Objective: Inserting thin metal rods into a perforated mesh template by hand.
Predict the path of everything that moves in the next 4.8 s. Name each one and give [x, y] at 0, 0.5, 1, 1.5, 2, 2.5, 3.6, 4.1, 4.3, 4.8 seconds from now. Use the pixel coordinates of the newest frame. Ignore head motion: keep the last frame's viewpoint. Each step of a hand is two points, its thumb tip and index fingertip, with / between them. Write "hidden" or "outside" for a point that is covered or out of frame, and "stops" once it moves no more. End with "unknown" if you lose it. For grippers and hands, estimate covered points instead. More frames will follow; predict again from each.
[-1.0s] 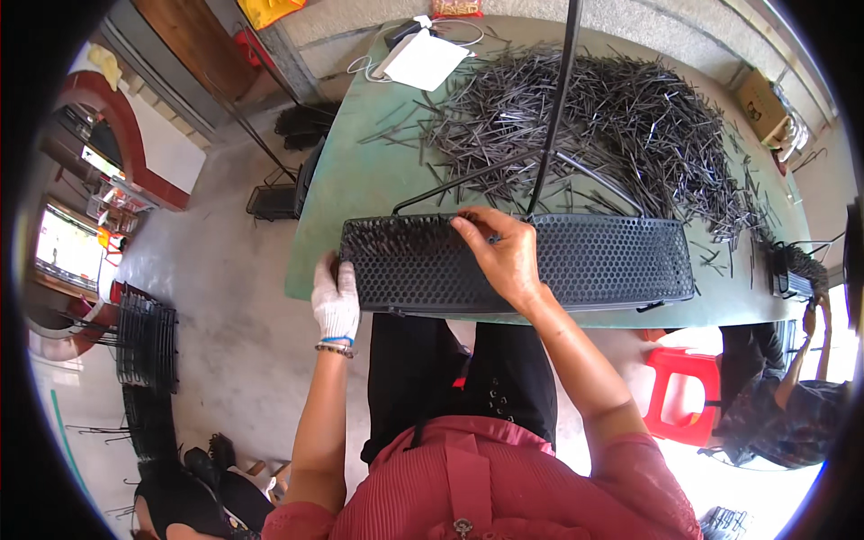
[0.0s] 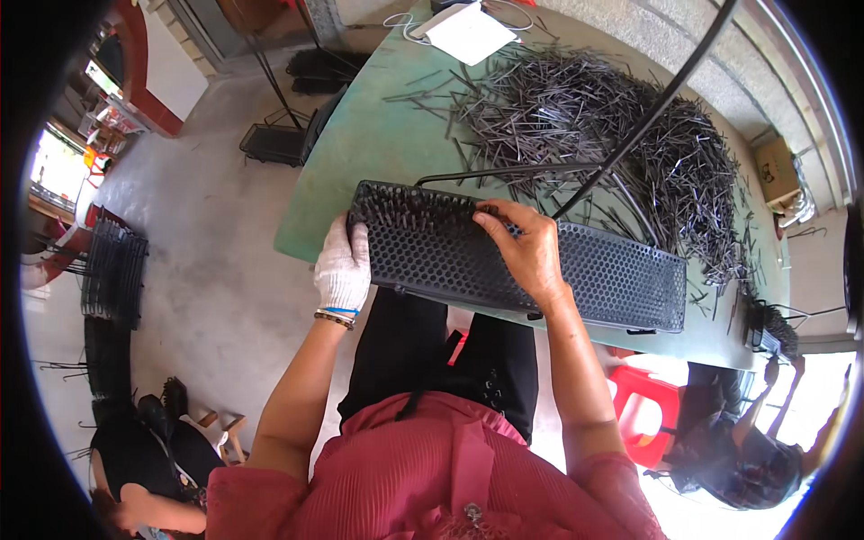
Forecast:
black perforated mesh template with handle: [520, 261] [520, 260] [516, 264] [517, 266] [516, 265] [515, 265] [528, 295] stops
handful of thin dark metal rods: hidden hidden hidden hidden hidden hidden hidden [524, 146] [516, 168] [527, 113]
left hand: [358, 228]/[345, 210] [364, 231]/[347, 211] [363, 232]/[345, 209] [363, 232]/[346, 211] [363, 233]/[345, 211] [360, 232]/[346, 210] [391, 141]/[395, 96] [496, 166]/[533, 132] [495, 177]/[525, 156] [546, 132]/[504, 97]
right hand: [480, 220]/[485, 207] [480, 232]/[480, 212] [489, 224]/[487, 206] [497, 228]/[503, 218] [496, 229]/[501, 225] [528, 221]/[536, 217] [495, 373]/[492, 370] [491, 345]/[484, 345] [483, 353]/[486, 334] [486, 351]/[488, 342]

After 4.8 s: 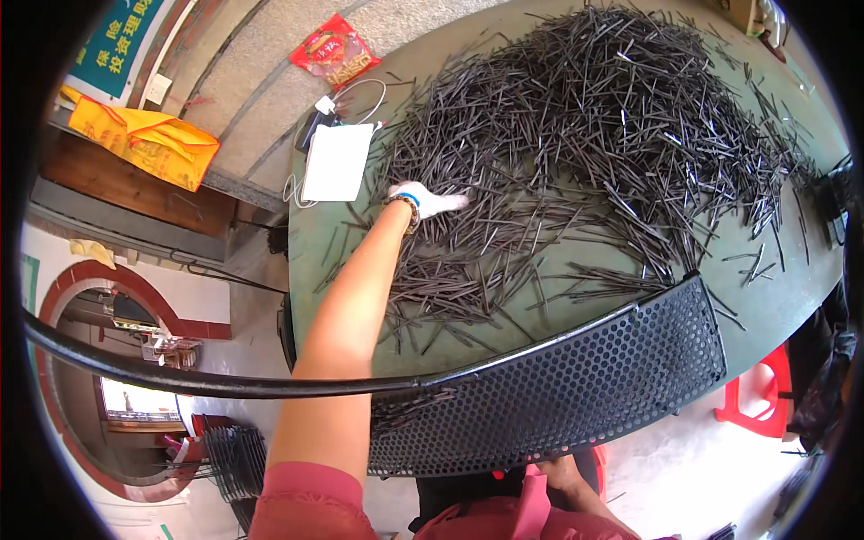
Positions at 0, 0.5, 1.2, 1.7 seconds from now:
handful of thin dark metal rods: [439, 196] [437, 232] [455, 213] [387, 185]
left hand: [465, 206]/[413, 193] [433, 263]/[429, 219] [450, 246]/[433, 225] [419, 202]/[411, 190]

